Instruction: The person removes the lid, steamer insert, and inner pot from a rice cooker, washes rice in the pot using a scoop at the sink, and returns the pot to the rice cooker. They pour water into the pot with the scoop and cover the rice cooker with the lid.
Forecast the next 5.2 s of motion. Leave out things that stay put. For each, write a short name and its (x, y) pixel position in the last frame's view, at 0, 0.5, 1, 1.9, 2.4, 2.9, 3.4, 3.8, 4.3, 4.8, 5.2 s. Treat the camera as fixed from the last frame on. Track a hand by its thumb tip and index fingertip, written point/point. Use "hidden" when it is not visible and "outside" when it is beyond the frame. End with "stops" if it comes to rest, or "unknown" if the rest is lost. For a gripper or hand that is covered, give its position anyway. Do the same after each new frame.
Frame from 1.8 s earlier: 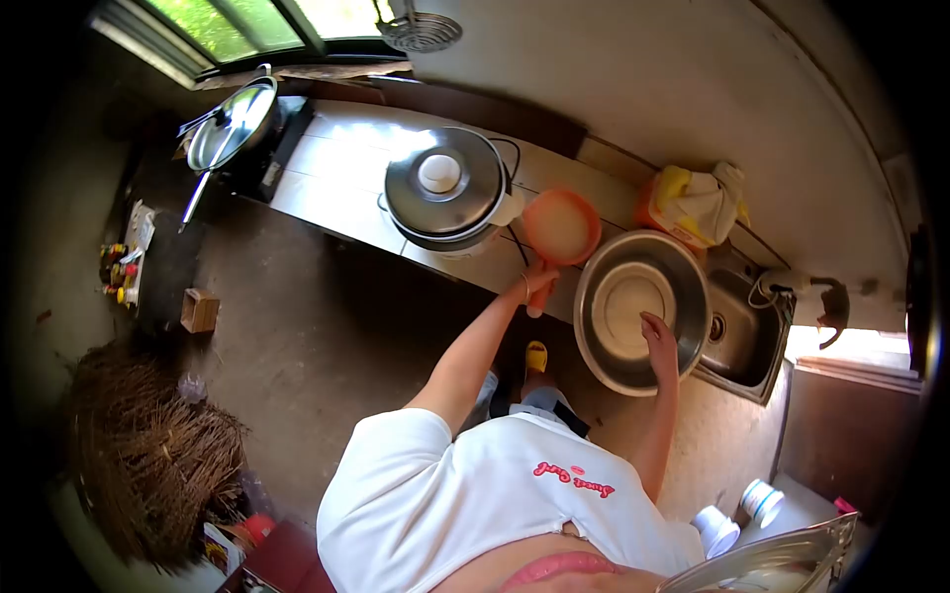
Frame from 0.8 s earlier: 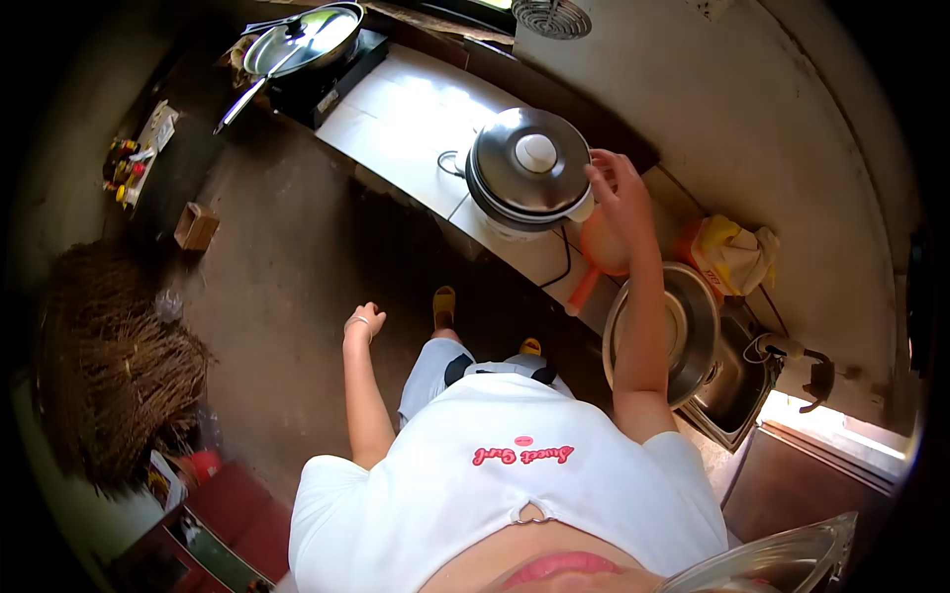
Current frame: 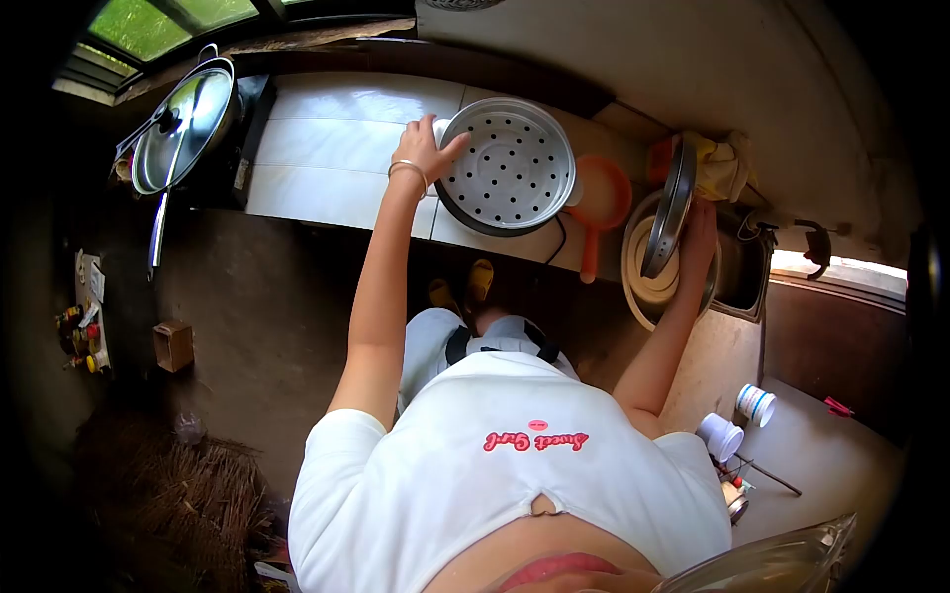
steel lid with white knob: (671, 208) (679, 249) (680, 406) (616, 543) (647, 554) (632, 578) outside outside outside outside hidden
perforated metal steamer insert: (505, 165) (512, 158) (642, 221) (700, 429) (718, 473) (669, 545) (640, 583) outside outside hidden hidden
left hand: (463, 133)/(430, 115) (461, 120)/(445, 110) (610, 171)/(607, 167) (684, 436)/(679, 441) (712, 467)/(710, 466) (683, 535)/(679, 532) (648, 582)/(650, 575) outside outside (664, 524)/(664, 520) (631, 503)/(632, 498)
right hand: (694, 196)/(691, 194) (705, 240)/(697, 240) (699, 418)/(688, 412) (611, 545)/(610, 543) (638, 560)/(631, 557) (620, 584)/(616, 581) outside outside outside outside (699, 545)/(697, 544)

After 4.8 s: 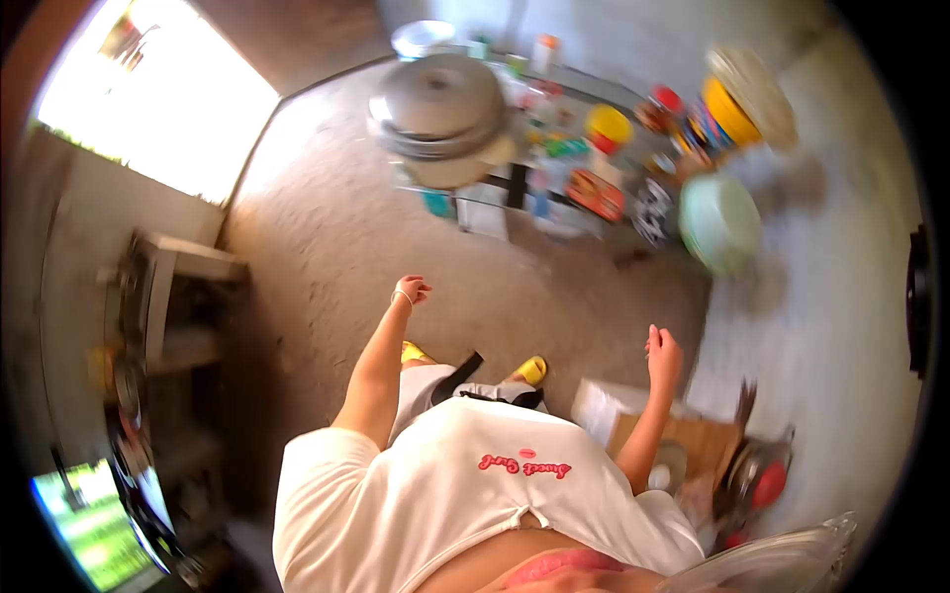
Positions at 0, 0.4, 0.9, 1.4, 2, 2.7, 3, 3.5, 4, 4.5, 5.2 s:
gold inner pot with black interior: (139, 495) (139, 495) (139, 495) (139, 495) (139, 495) (130, 504) (125, 539) (148, 568) (154, 571) (161, 573) (132, 506)
left hand: (416, 280)/(417, 275) (303, 406)/(303, 400) (291, 455)/(291, 451) (290, 457)/(290, 453) (158, 525)/(162, 524) (141, 520)/(146, 523) (140, 551)/(143, 556) (162, 585)/(165, 590) outside/(173, 591) (173, 586)/(176, 591) (134, 527)/(138, 529)
right hand: (657, 325)/(658, 337) (361, 232)/(371, 232) (156, 301)/(162, 301) (123, 426)/(126, 425) (122, 474)/(125, 472) (121, 492)/(118, 486) (116, 522)/(111, 518) (133, 553)/(128, 552) (138, 557)/(133, 555) (146, 557)/(142, 554) (118, 494)/(114, 487)

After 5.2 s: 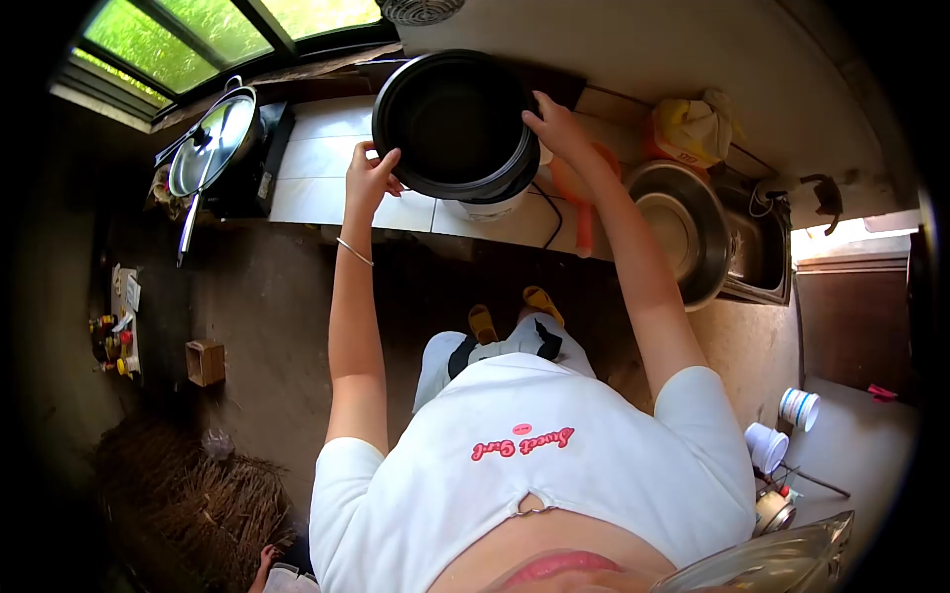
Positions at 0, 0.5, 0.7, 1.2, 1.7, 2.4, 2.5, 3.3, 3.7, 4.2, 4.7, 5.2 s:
orange plastic scoop: (580, 176) (580, 176) (580, 176) (584, 177) (584, 173) (638, 220) (664, 240) (778, 270) (783, 256) (779, 228) (770, 220) (769, 217)
gold inner pot with black interior: (453, 123) (483, 154) stops
left hand: (396, 144)/(380, 142) (443, 156)/(424, 154) (441, 159)/(419, 159) (597, 216)/(594, 218) (589, 212)/(585, 209) (633, 271)/(628, 269) (654, 288)/(649, 285) (765, 303)/(762, 300) (774, 287)/(771, 284) (774, 260)/(770, 257) (768, 250)/(763, 245) (766, 246)/(761, 242)
right hand: (523, 104)/(533, 83) (542, 146)/(549, 142) (579, 149)/(579, 147) (591, 181)/(587, 173) (565, 176)/(565, 170) (612, 224)/(611, 208) (631, 240)/(628, 229) (758, 264)/(752, 253) (774, 256)/(766, 252) (810, 273)/(803, 271) (794, 287)/(787, 287) (795, 286)/(790, 285)

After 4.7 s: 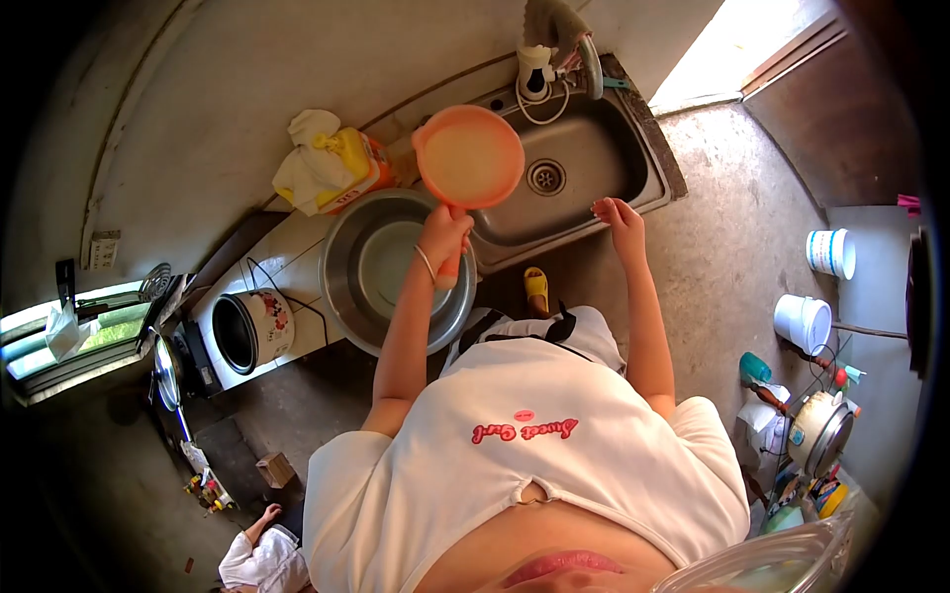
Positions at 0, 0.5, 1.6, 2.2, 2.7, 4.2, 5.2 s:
orange plastic scoop: (469, 157) (463, 155) (459, 169) (458, 173) (454, 177) (257, 340) (190, 351)
left hand: (469, 216)/(467, 209) (463, 214)/(458, 211) (460, 226)/(451, 216) (455, 231)/(447, 217) (455, 233)/(442, 224) (320, 343)/(331, 329) (229, 371)/(234, 365)
right hand: (607, 196)/(597, 201) (608, 194)/(601, 194) (618, 210)/(610, 210) (618, 216)/(611, 215) (616, 220)/(608, 218) (338, 386)/(337, 370) (237, 371)/(234, 350)

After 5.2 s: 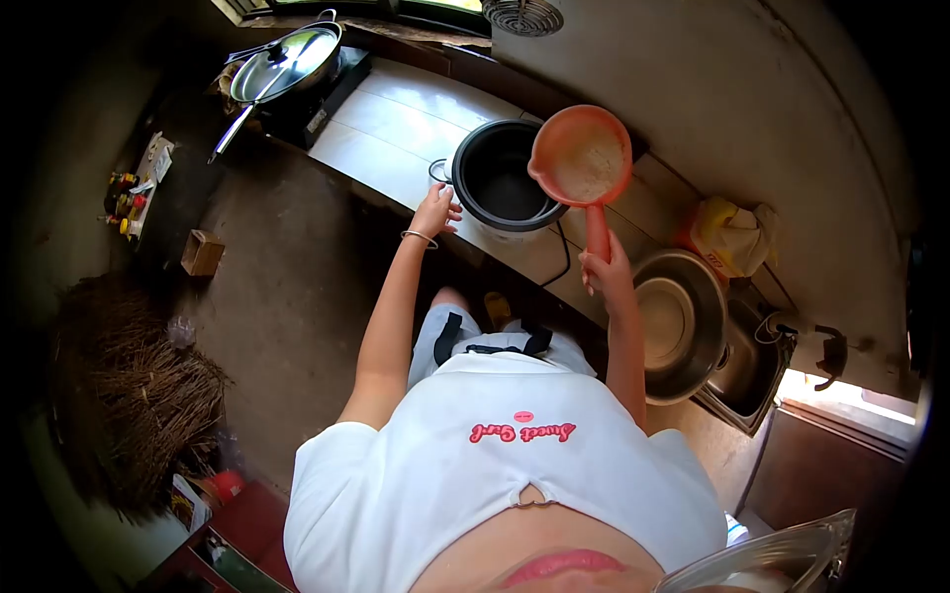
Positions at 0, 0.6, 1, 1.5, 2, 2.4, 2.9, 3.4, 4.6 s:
orange plastic scoop: (582, 157) (532, 168) (527, 171) (525, 170) (509, 172) (511, 173) (538, 170) (553, 172) (617, 216)
left hand: (451, 185)/(444, 181) (468, 188)/(465, 168) (469, 192)/(464, 168) (471, 191)/(466, 167) (470, 190)/(467, 166) (471, 191)/(466, 167) (470, 192)/(466, 167) (470, 182)/(470, 164) (481, 146)/(476, 133)
right hand: (583, 252)/(589, 226) (511, 253)/(540, 221) (512, 262)/(533, 225) (516, 253)/(534, 226) (513, 251)/(525, 223) (516, 255)/(526, 226) (515, 243)/(540, 227) (521, 244)/(539, 235) (571, 202)/(594, 201)

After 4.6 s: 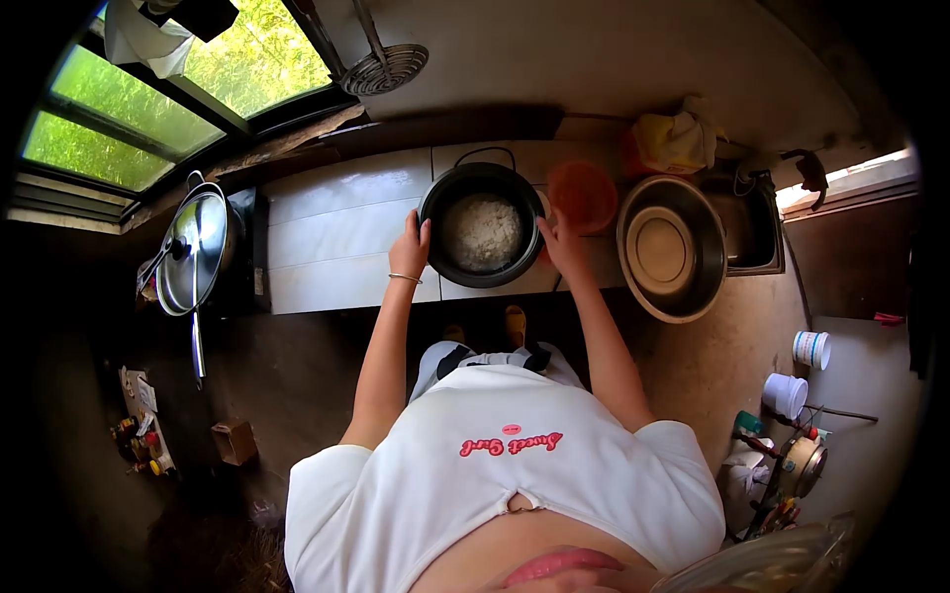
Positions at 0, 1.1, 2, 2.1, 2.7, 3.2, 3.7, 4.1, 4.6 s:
orange plastic scoop: (580, 197) (580, 197) (580, 197) (580, 197) (584, 191) (713, 227) (784, 243) (791, 224) (801, 208)
left hand: (428, 219)/(413, 207) (413, 227)/(403, 213) (435, 228)/(419, 212) (436, 226)/(410, 211) (570, 268)/(569, 248) (709, 277)/(702, 271) (775, 273)/(771, 271) (786, 253)/(781, 252) (800, 242)/(794, 240)
right hand: (539, 216)/(554, 199) (548, 218)/(556, 194) (544, 216)/(556, 204) (566, 220)/(579, 218) (575, 251)/(575, 248) (707, 307)/(709, 291) (795, 259)/(789, 258) (777, 191)/(772, 194) (750, 182)/(746, 182)

